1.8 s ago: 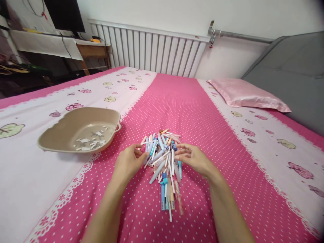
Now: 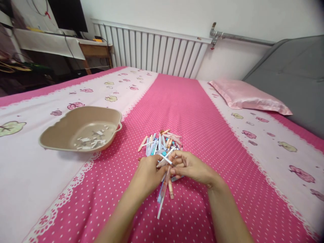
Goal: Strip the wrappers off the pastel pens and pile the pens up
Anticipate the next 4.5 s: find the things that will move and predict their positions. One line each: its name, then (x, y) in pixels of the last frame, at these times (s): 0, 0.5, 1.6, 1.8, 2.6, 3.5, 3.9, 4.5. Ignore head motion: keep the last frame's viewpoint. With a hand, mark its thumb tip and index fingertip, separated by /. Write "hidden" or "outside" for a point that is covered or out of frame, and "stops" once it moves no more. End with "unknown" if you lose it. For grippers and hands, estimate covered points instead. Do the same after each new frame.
bunch of pastel pen parts: (165, 166) (163, 159) stops
pale lavender-blue pen barrel: hidden hidden hidden (144, 147) (147, 142) (152, 143) (153, 145) (160, 155)
white pen refill: hidden hidden hidden hidden hidden (165, 145) (173, 138) (189, 136)
left hand: (164, 166)/(166, 167) (153, 152)/(151, 145) (145, 156)/(144, 156) (143, 151)/(142, 151) (150, 148)/(146, 147) (152, 150)/(151, 148) (153, 151)/(152, 149) (159, 157)/(160, 155)
right hand: (170, 172)/(169, 165) (175, 148)/(178, 147) (178, 150)/(178, 147) (174, 154)/(170, 150) (169, 153)/(165, 148) (170, 153)/(169, 140) (173, 146)/(175, 137) (184, 139)/(206, 123)

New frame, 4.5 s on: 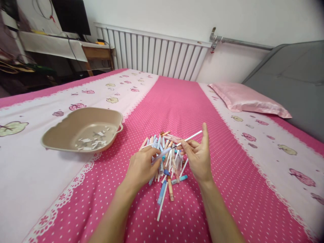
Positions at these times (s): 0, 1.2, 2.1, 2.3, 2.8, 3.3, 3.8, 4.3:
pale lavender-blue pen barrel: (160, 156) (156, 145) (153, 145) (153, 145) (161, 154) (163, 159) (166, 154) (168, 153)
white pen refill: (189, 138) (160, 135) hidden hidden hidden hidden hidden hidden
turquoise pen cap: (161, 161) (161, 161) (159, 159) (161, 158) (182, 140) (183, 138) (180, 139) (179, 140)
left hand: (160, 158)/(161, 157) (156, 151)/(156, 149) (152, 151)/(152, 150) (153, 152)/(152, 150) (159, 159)/(160, 159) (162, 161)/(163, 162) (163, 161)/(165, 162) (162, 161)/(164, 165)
right hand: (184, 141)/(206, 126) (172, 150)/(168, 138) (159, 167)/(160, 155) (164, 165)/(160, 153) (180, 142)/(187, 130) (180, 141)/(187, 128) (177, 143)/(182, 130) (175, 145)/(178, 131)

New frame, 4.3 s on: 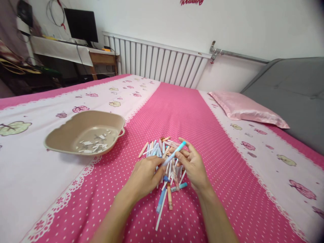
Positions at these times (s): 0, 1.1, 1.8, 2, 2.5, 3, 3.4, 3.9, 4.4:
pale lavender-blue pen barrel: (169, 159) (170, 159) (170, 160) (170, 160) (170, 164) (172, 163) (172, 163) (171, 166) (171, 167)
left hand: (163, 167)/(165, 171) (167, 167)/(168, 174) (168, 167)/(170, 172) (167, 167)/(168, 176) (168, 172)/(168, 172) (171, 169)/(173, 178) (170, 169)/(171, 178) (171, 174)/(169, 177) (170, 174)/(167, 176)
right hand: (176, 151)/(179, 138) (178, 153)/(177, 138) (183, 149)/(176, 139) (178, 153)/(176, 139) (174, 157)/(175, 144) (179, 156)/(176, 140) (177, 158)/(176, 142) (173, 162)/(172, 147) (172, 162)/(171, 148)

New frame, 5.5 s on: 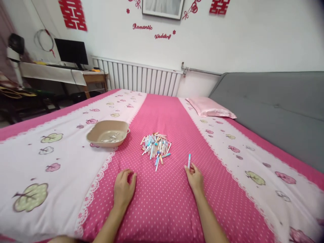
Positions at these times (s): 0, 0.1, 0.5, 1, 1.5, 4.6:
left hand: (134, 175)/(133, 173) (133, 184)/(132, 179) (129, 214)/(128, 193) (121, 224)/(127, 207) (108, 196)/(105, 181) unknown
right hand: (187, 167)/(191, 164) (186, 171)/(192, 167) (190, 187)/(200, 180) (194, 201)/(201, 188) (197, 204)/(197, 188) (188, 166)/(189, 173)

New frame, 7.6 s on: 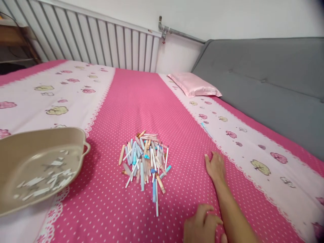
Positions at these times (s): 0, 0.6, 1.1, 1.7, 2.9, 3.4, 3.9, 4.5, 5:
turquoise pen cap: (166, 171) (166, 171) (166, 171) (166, 171) (112, 162) (128, 163) (133, 159) (143, 160) (140, 166)
left hand: (220, 239)/(221, 224) outside/(229, 232) (158, 178)/(157, 174) (165, 179)/(161, 179) (120, 163)/(117, 158) (136, 163)/(129, 161) (134, 163)/(132, 158) (138, 166)/(136, 158) (162, 197)/(154, 196)
right hand: (207, 155)/(212, 151) (209, 179)/(215, 170) (213, 184)/(217, 173) stops

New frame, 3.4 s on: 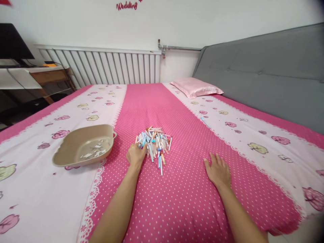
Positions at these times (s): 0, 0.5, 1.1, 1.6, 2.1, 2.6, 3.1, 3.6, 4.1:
turquoise pen cap: (140, 146) (144, 143) (150, 142) (148, 144) (148, 144) (148, 144) (148, 144) (148, 144) hidden
light blue pen barrel: (159, 161) (159, 161) (159, 161) (159, 160) (158, 159) (165, 162) (169, 159) (167, 154) (157, 161)
white pen refill: (161, 166) (161, 166) (161, 166) (161, 166) (160, 165) (168, 169) (195, 159) (204, 159) (201, 159)
left hand: (146, 144)/(141, 145) (144, 145)/(143, 143) (147, 146)/(146, 141) (164, 164)/(159, 164) (161, 162)/(157, 166) (173, 164)/(166, 170) (171, 161)/(174, 161) (168, 157)/(170, 151) (155, 149)/(156, 145)

